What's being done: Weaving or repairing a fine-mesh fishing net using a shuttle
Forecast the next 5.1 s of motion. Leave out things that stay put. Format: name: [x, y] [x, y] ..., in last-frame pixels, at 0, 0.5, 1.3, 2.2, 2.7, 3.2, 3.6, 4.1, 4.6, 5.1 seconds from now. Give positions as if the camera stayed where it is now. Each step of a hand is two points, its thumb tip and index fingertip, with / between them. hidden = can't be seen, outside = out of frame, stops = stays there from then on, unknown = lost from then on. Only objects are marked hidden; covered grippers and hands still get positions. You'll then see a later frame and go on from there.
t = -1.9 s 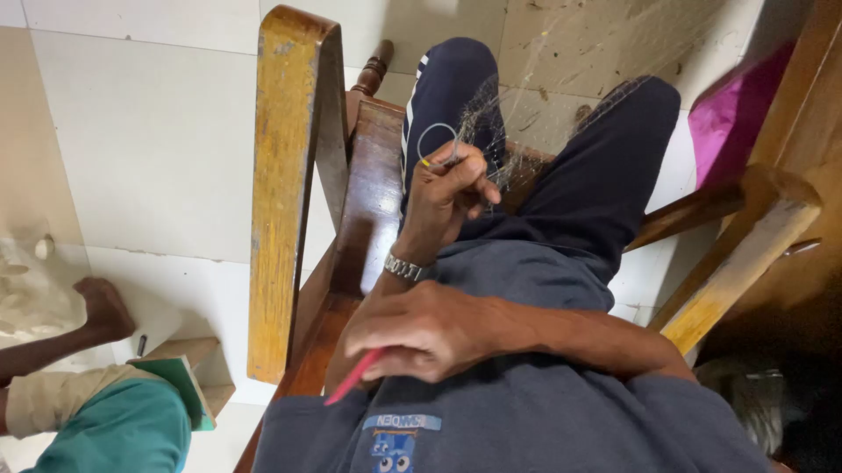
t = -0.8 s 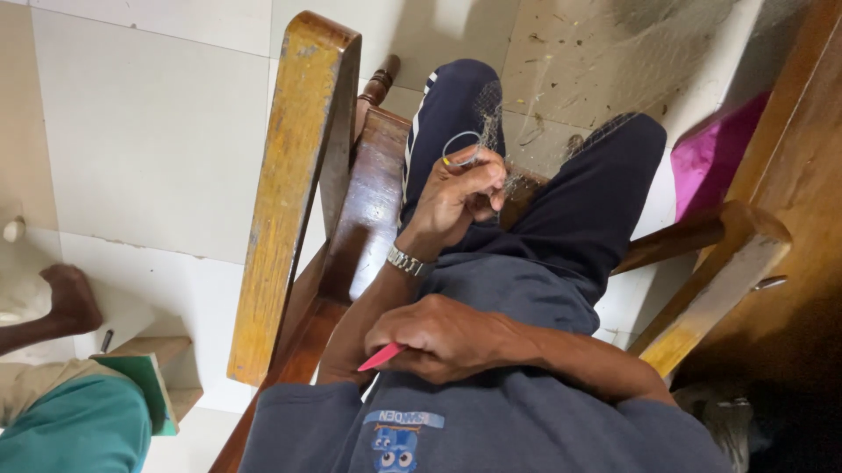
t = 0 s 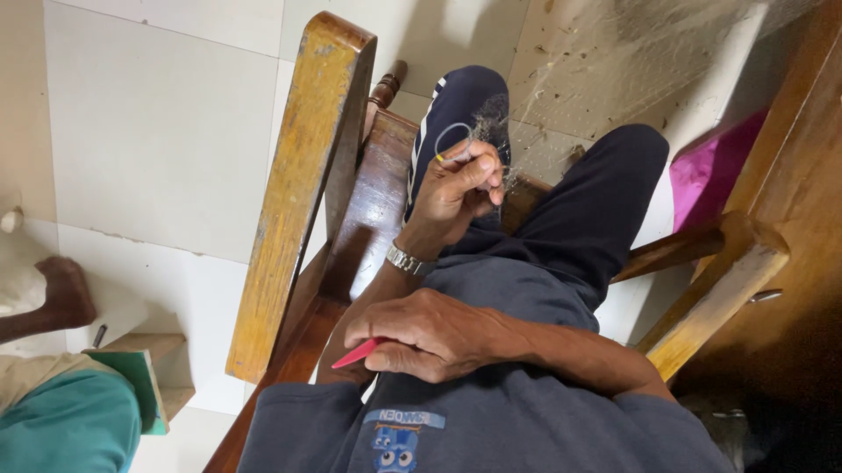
pink netting shuttle: [364, 351] [369, 345] [320, 343] [287, 366] [224, 265] [219, 233] [221, 226] [214, 242] [274, 306] [521, 186]
fine-mesh fishing net with rings: [553, 99] [561, 98] [570, 104] [560, 94] [555, 88] [547, 96] [551, 94] [549, 100] [547, 97] [562, 98]
left hand: [492, 161]/[492, 166] [494, 156]/[494, 168] [501, 181]/[502, 172] [487, 186]/[480, 161] [491, 182]/[472, 156] [480, 181]/[465, 170] [494, 172]/[474, 163] [474, 198]/[465, 182] [463, 177]/[464, 180] [481, 180]/[483, 176]
right hand: [372, 363]/[352, 347] [366, 362]/[336, 341] [340, 339]/[325, 331] [318, 341]/[278, 351] [261, 244]/[221, 252] [255, 215]/[222, 218] [252, 214]/[226, 212] [254, 227]/[217, 227] [293, 307]/[281, 292] [533, 196]/[529, 179]

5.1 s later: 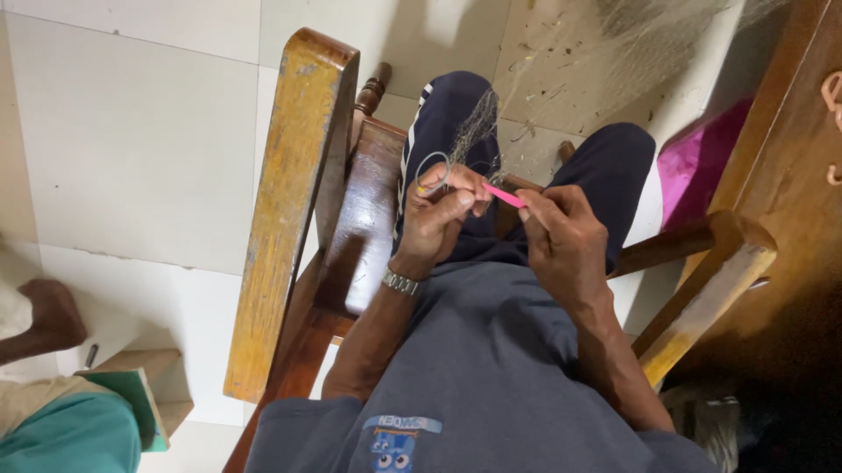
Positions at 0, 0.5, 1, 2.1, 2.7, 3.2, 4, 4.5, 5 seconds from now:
pink netting shuttle: [510, 198] [518, 206] [502, 208] [314, 375] [347, 389] [382, 424] [332, 389] [295, 369] [334, 394]
fine-mesh fishing net with rings: [547, 112] [560, 120] [580, 135] [559, 140] [564, 99] [563, 90] [552, 94] [591, 141] [572, 113]
left hand: [470, 196]/[472, 191] [469, 186]/[476, 193] [493, 197]/[493, 195] [483, 205]/[467, 204] [484, 149]/[464, 144] [479, 139]/[458, 141] [480, 169]/[470, 153] [499, 168]/[504, 179] [486, 154]/[490, 168]
right hand: [523, 209]/[519, 191] [531, 216]/[527, 201] [516, 204]/[511, 192] [294, 408]/[277, 389] [372, 372]/[350, 377] [400, 408]/[381, 410] [352, 381]/[336, 376] [315, 363]/[296, 360] [350, 384]/[340, 384]

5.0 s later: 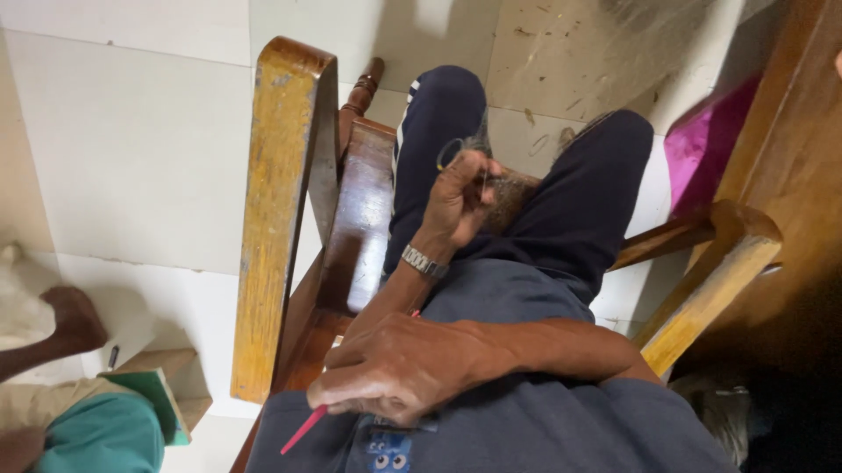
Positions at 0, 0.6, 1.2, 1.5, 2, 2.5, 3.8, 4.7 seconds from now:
pink netting shuttle: [316, 415] [333, 385] [373, 392] [359, 397] [360, 391] [377, 377] [371, 374] [249, 384]
fine-mesh fishing net with rings: [559, 112] [523, 97] [603, 168] [588, 159] [518, 75] [519, 71] [516, 84] [527, 60]
left hand: [474, 157]/[478, 171] [423, 150]/[429, 155] [535, 198]/[555, 217] [514, 197]/[523, 208] [444, 132]/[445, 147] [434, 129]/[440, 137] [453, 156]/[462, 163] [455, 171]/[437, 128]
right hand: [331, 405]/[322, 404] [335, 382]/[322, 384] [389, 388]/[373, 383] [374, 394]/[357, 390] [373, 384]/[359, 382] [388, 366]/[378, 367] [377, 369]/[370, 369] [255, 379]/[238, 380]

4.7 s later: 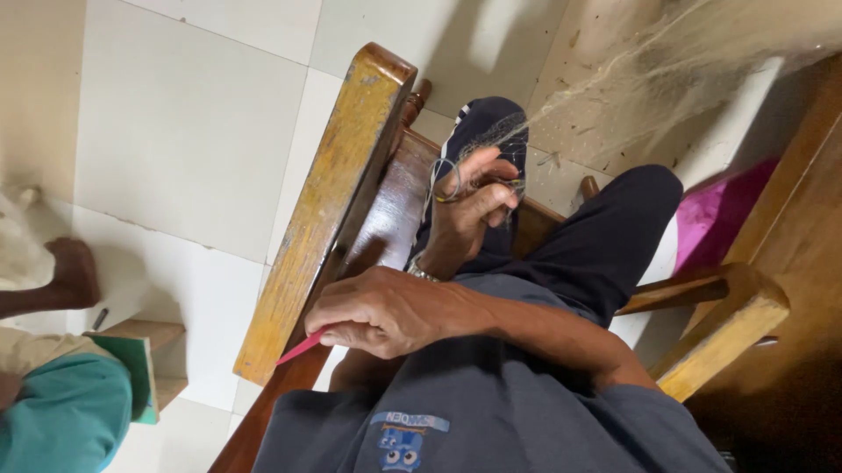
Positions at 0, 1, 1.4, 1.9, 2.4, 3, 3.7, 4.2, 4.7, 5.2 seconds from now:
pink netting shuttle: [309, 343] [301, 322] [294, 336] [266, 287] [306, 316] [542, 211] [499, 198] [363, 194] [371, 173] [342, 169]
fine-mesh fishing net with rings: [592, 105] [584, 91] [584, 92] [573, 121] [570, 135] [586, 145] [584, 161] [586, 177] [583, 183] [581, 185]
left hand: [507, 190]/[497, 150] [501, 187]/[481, 137] [479, 189]/[465, 173] [493, 211]/[494, 193] [486, 203]/[498, 199] [503, 210]/[513, 208] [490, 222]/[499, 215] [487, 224]/[492, 210] stops
right hand: [316, 339]/[298, 338] [309, 311]/[293, 317] [306, 332]/[294, 333] [282, 289]/[257, 287] [335, 303]/[293, 301] [555, 218]/[550, 216] [501, 203]/[499, 194] [359, 195]/[332, 192] [375, 178]/[356, 175] [336, 173]/[318, 169]

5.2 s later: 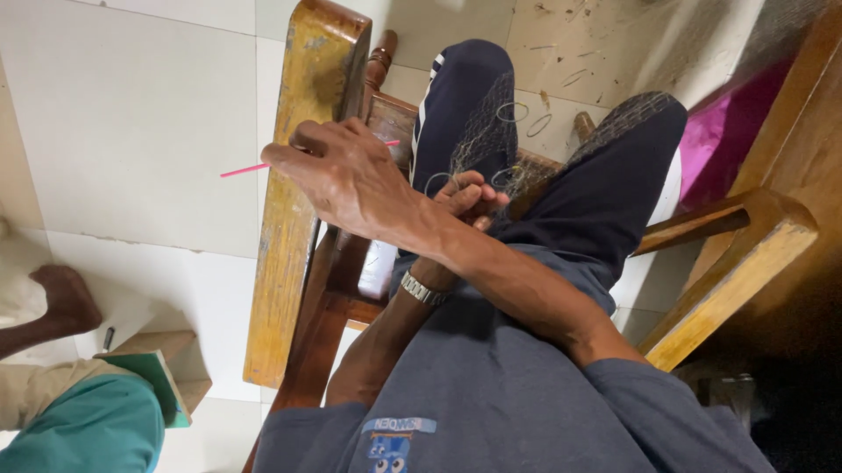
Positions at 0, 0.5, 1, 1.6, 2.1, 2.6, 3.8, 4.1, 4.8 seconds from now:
pink netting shuttle: [300, 158] [324, 207] [469, 137] [529, 196] [530, 196] [526, 194] [516, 181] [512, 170] [492, 91]
fine-mesh fishing net with rings: [576, 129] [582, 135] [609, 124] [572, 115] [582, 119] [578, 115] [568, 112] [568, 112] [622, 106]
left hand: [476, 190]/[480, 178] [488, 198]/[490, 201] [490, 190]/[490, 197] [492, 183]/[494, 184] [500, 185]/[499, 186] [493, 186]/[493, 189] [496, 179]/[498, 182] [499, 173]/[497, 178] [506, 173]/[507, 183]
right hand: [294, 164]/[271, 164] [318, 212]/[296, 225] [455, 177]/[421, 151] [506, 188]/[511, 175] [516, 192]/[520, 185] [511, 188]/[516, 185] [535, 190]/[531, 180] [534, 184]/[523, 167] [479, 83]/[469, 83]

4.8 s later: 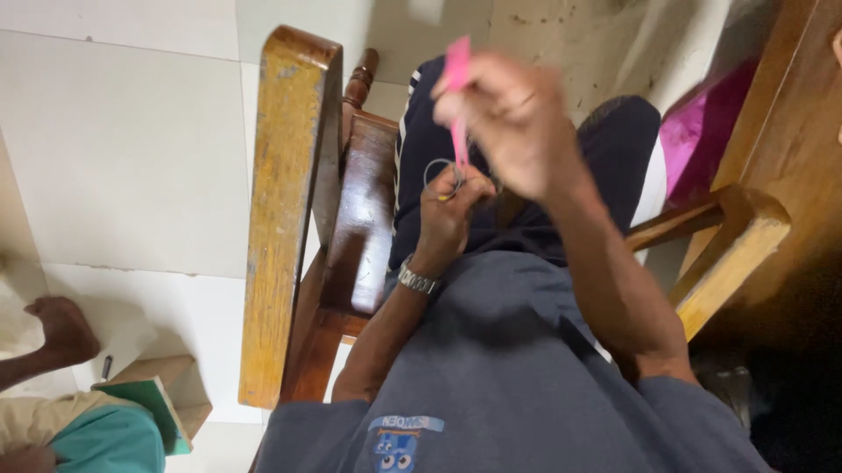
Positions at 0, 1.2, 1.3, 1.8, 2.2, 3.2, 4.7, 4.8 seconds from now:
pink netting shuttle: [458, 108] [266, 283] [337, 283] [507, 204] [499, 201] [494, 156] [349, 333] [365, 336]
fine-mesh fishing net with rings: [592, 112] [550, 150] [552, 148] [565, 142] [568, 144] [592, 142] [582, 167] [585, 170]
left hand: [485, 182]/[486, 191] [463, 218]/[463, 224] [457, 202]/[466, 217] [470, 195]/[473, 205] [484, 202]/[485, 204] [497, 201]/[501, 211] [491, 236]/[487, 227] [496, 241]/[493, 231]
right hand: [444, 100]/[436, 101] [299, 282]/[277, 283] [330, 297]/[321, 298] [525, 206]/[522, 199] [514, 204]/[518, 197] [492, 149]/[490, 152] [367, 325]/[348, 321] [385, 328]/[370, 326]

